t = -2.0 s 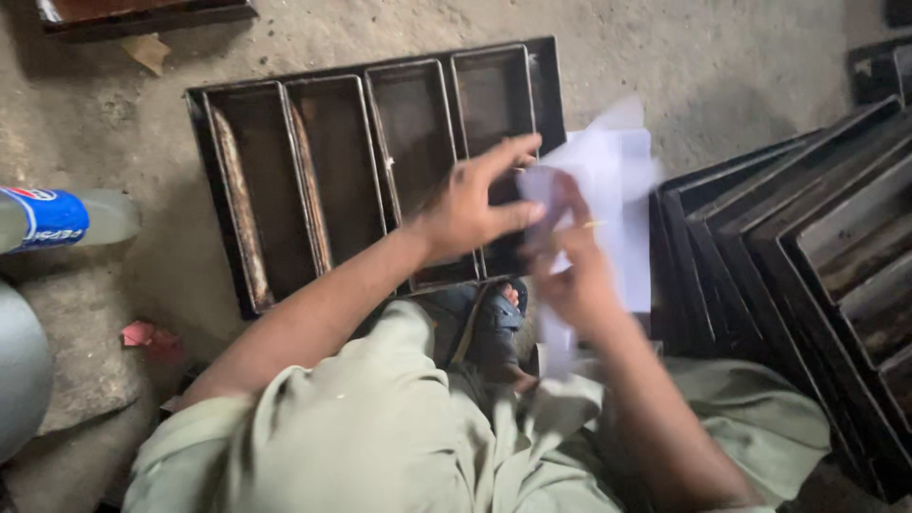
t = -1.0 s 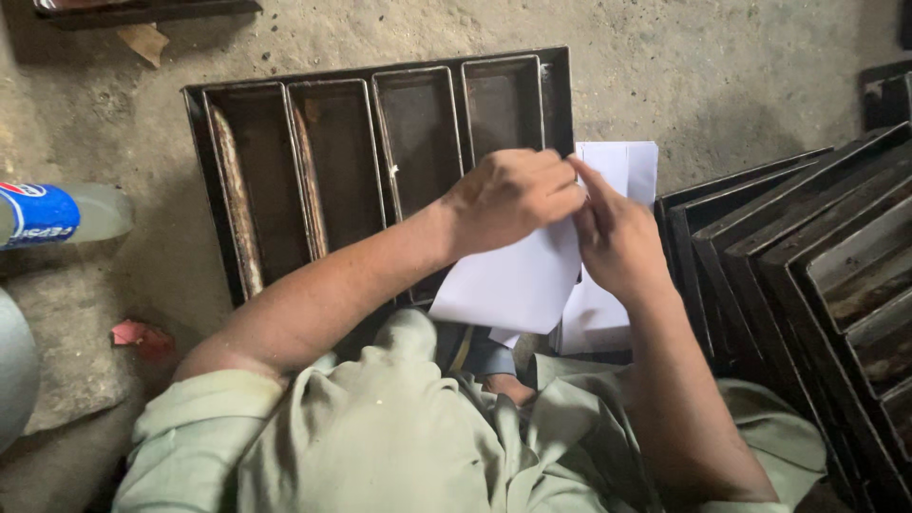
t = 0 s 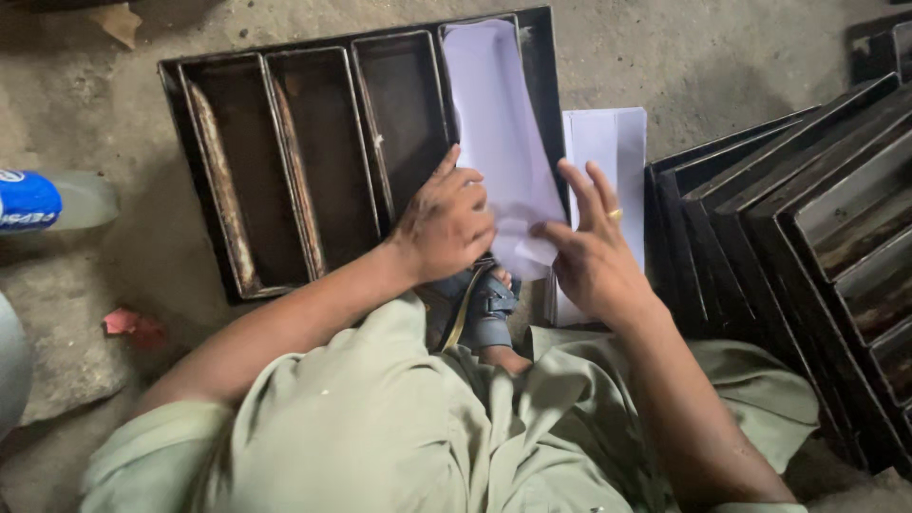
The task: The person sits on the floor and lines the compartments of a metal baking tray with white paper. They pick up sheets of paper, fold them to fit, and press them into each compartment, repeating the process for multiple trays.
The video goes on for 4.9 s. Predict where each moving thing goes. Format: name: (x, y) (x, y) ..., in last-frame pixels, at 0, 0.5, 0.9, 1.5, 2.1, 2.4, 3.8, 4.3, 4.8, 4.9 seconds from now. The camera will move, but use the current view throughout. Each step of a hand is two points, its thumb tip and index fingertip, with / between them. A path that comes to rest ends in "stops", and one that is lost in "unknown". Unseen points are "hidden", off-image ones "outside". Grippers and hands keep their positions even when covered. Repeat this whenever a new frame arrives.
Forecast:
white paper liner sheet: (499, 150) (494, 137) (491, 130) stops
white paper liner sheet: hidden hidden (601, 189) (598, 196) (496, 232) (477, 223) (412, 163) (415, 145) stops
left hand: (495, 238)/(484, 229) (487, 150)/(480, 144) (488, 149)/(482, 134) (503, 283)/(475, 242) (474, 131)/(477, 116) (453, 131)/(458, 116) (409, 273)/(417, 257) (430, 164)/(417, 161) (421, 179)/(405, 177) (419, 245)/(401, 234)
right hand: (561, 257)/(528, 229) (496, 275)/(502, 226) (568, 237)/(572, 213) (585, 253)/(594, 256) (494, 237)/(498, 219) (533, 142)/(521, 136) (487, 267)/(449, 244) (432, 290)/(426, 238) (446, 388)/(382, 345) (549, 486)/(488, 476)

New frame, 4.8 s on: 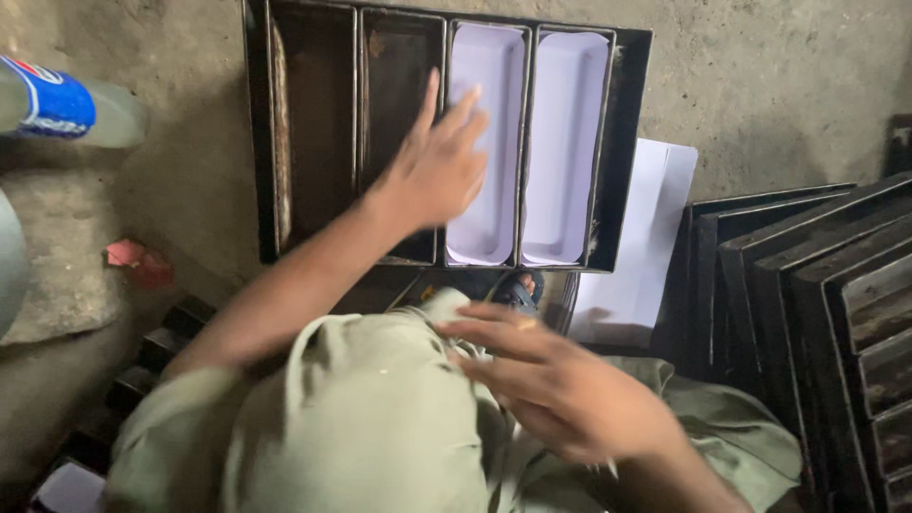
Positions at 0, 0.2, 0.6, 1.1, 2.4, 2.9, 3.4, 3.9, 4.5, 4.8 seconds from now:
white paper liner sheet: (641, 235) (641, 235) (643, 233) (652, 253) (463, 176) (399, 158) (397, 152) (405, 136) (406, 144) (406, 144)
left hand: (480, 176)/(463, 170) (465, 242)/(448, 227) (478, 226)/(486, 183) (495, 229)/(509, 180) (440, 9)/outside (399, 24)/outside (385, 236)/(374, 233) (415, 104)/(413, 91) (309, 140)/(287, 83) (246, 153)/(256, 149)
right hand: (501, 397)/(449, 344) outside/(577, 503) (593, 270)/(615, 260) (648, 254)/(650, 263) (508, 190)/(539, 114) (448, 292)/(464, 215) (430, 266)/(415, 251) (417, 281)/(392, 240) (641, 247)/(648, 234) (577, 265)/(587, 260)

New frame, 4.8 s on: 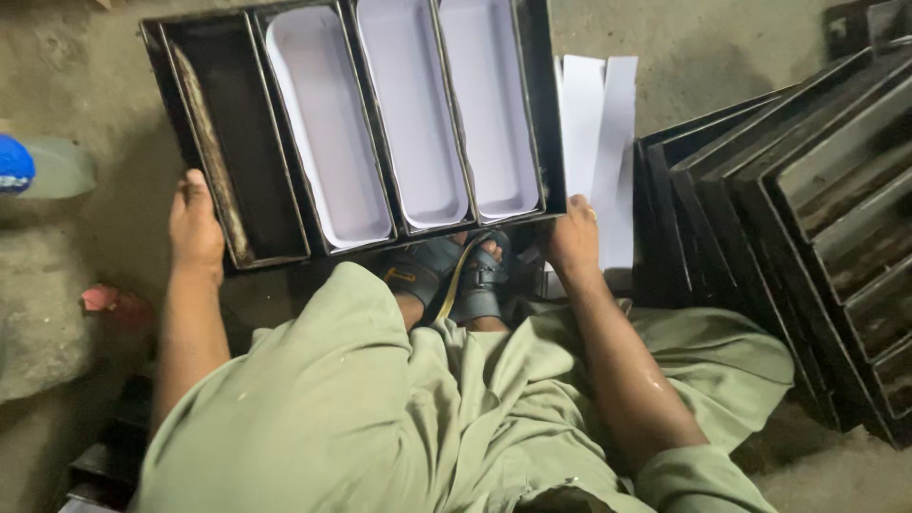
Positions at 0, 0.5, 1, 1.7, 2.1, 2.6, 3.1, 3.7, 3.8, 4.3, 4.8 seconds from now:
white paper liner sheet: (596, 157) (587, 169) (590, 162) (369, 169) (361, 197) (289, 179) (238, 176) (250, 170) (248, 162) stops
left hand: (192, 174)/(206, 172) (201, 158)/(209, 160) (225, 194)/(180, 143) (329, 130)/(334, 117) (320, 84)/(306, 76) (200, 25)/(203, 41) (212, 147)/(206, 91) (294, 258)/(281, 261) (295, 254)/(283, 255) (298, 250)/(279, 250) (282, 133)/(274, 118)
right hand: (543, 222)/(551, 215) (577, 206)/(588, 208) (606, 183)/(605, 197) (406, 121)/(405, 86) (403, 99)/(387, 91) (367, 224)/(363, 138) (352, 254)/(320, 199) (342, 246)/(330, 242) (336, 240)/(330, 238) (312, 291)/(310, 247) (332, 306)/(285, 266)

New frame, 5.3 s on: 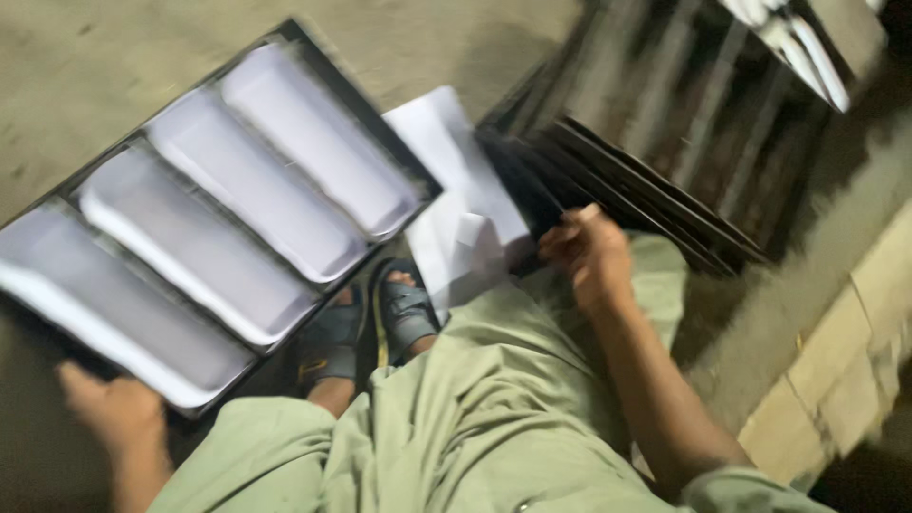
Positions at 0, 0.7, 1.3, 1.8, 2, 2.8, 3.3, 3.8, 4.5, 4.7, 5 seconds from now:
dark metal four-compartment baking tray: (214, 221) (214, 206) (61, 281) hidden hidden hidden hidden hidden hidden hidden hidden
dark metal four-compartment baking tray: (698, 114) (679, 130) (326, 186) (214, 209) (204, 208) (197, 191) (206, 184) (188, 203) stops
white paper liner sheet: (459, 200) (459, 200) (459, 200) (459, 200) (459, 200) (439, 189) (491, 180) (438, 161) (342, 212) (354, 244) (350, 171)
left hand: (128, 362)/(83, 361) (121, 307)/(89, 311) (17, 337)/(47, 321) (8, 334)/(65, 342) (1, 331)/(37, 341) (37, 346)/(42, 335) (22, 330)/(9, 345) (354, 173)/(345, 97) (279, 102)/(263, 86) (321, 123)/(317, 125) (232, 34)/(236, 42)
right hand: (586, 211)/(563, 223) (630, 195)/(598, 185) (384, 270)/(371, 289) (416, 446)/(353, 424) (414, 466)/(361, 443) (464, 234)/(468, 200) (537, 178)/(524, 165) (474, 110)/(478, 121) (361, 109)/(337, 95) (379, 141)/(348, 95) (413, 188)/(406, 101)

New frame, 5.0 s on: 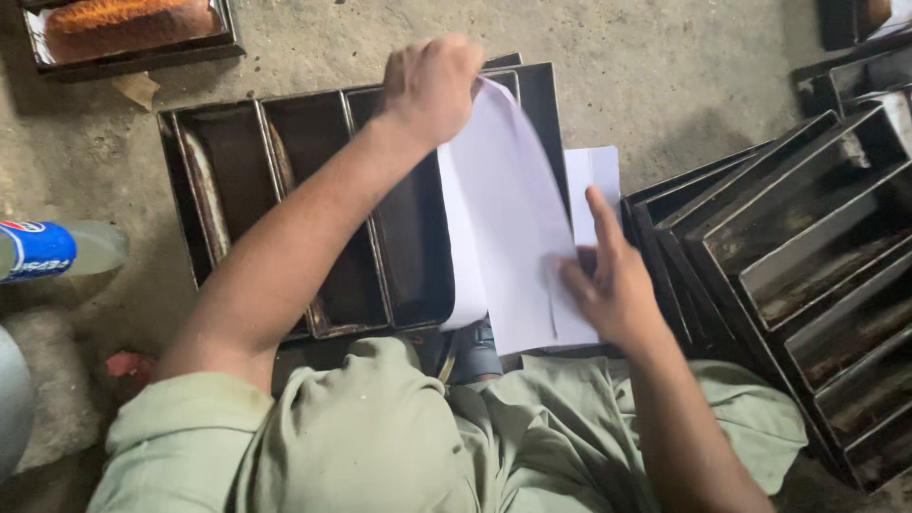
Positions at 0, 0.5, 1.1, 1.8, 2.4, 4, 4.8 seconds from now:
white paper liner sheet: (506, 221) (500, 205) (486, 191) stops
white paper liner sheet: hidden hidden (593, 231) (586, 234) (603, 238) hidden (400, 220)
left hand: (466, 70)/(465, 77) (438, 210)/(475, 175) (490, 272)/(468, 259) (493, 318)/(470, 284) (501, 302)/(498, 268) unknown
right hand: (560, 267)/(593, 187) (590, 297)/(569, 246) (493, 338)/(504, 283) (581, 283)/(591, 270) (609, 272)/(600, 262) (473, 351)/(495, 263) (451, 342)/(445, 315)

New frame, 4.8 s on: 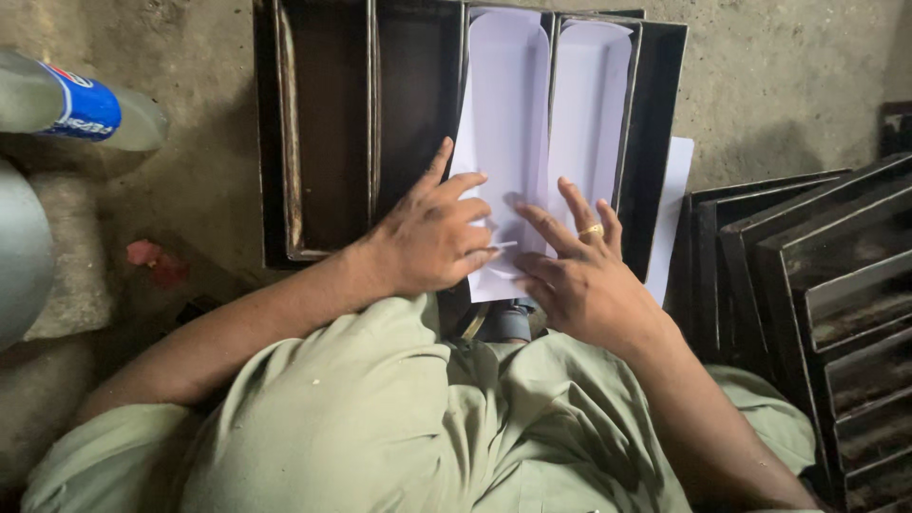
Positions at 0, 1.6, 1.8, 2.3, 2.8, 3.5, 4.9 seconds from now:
white paper liner sheet: hidden (653, 224) (653, 224) (655, 229) (676, 258) (489, 209) (405, 162)
left hand: (493, 261)/(476, 247) (480, 204)/(487, 158) (479, 204)/(486, 160) (480, 205)/(484, 166) (546, 212)/(565, 142) (471, 76)/(481, 73) (405, 34)/outside
right hand: (517, 295)/(514, 268) (648, 254)/(651, 241) (602, 274)/(601, 266) (602, 282)/(608, 276) (616, 282)/(605, 277) (570, 130)/(554, 106) (470, 287)/(467, 204)

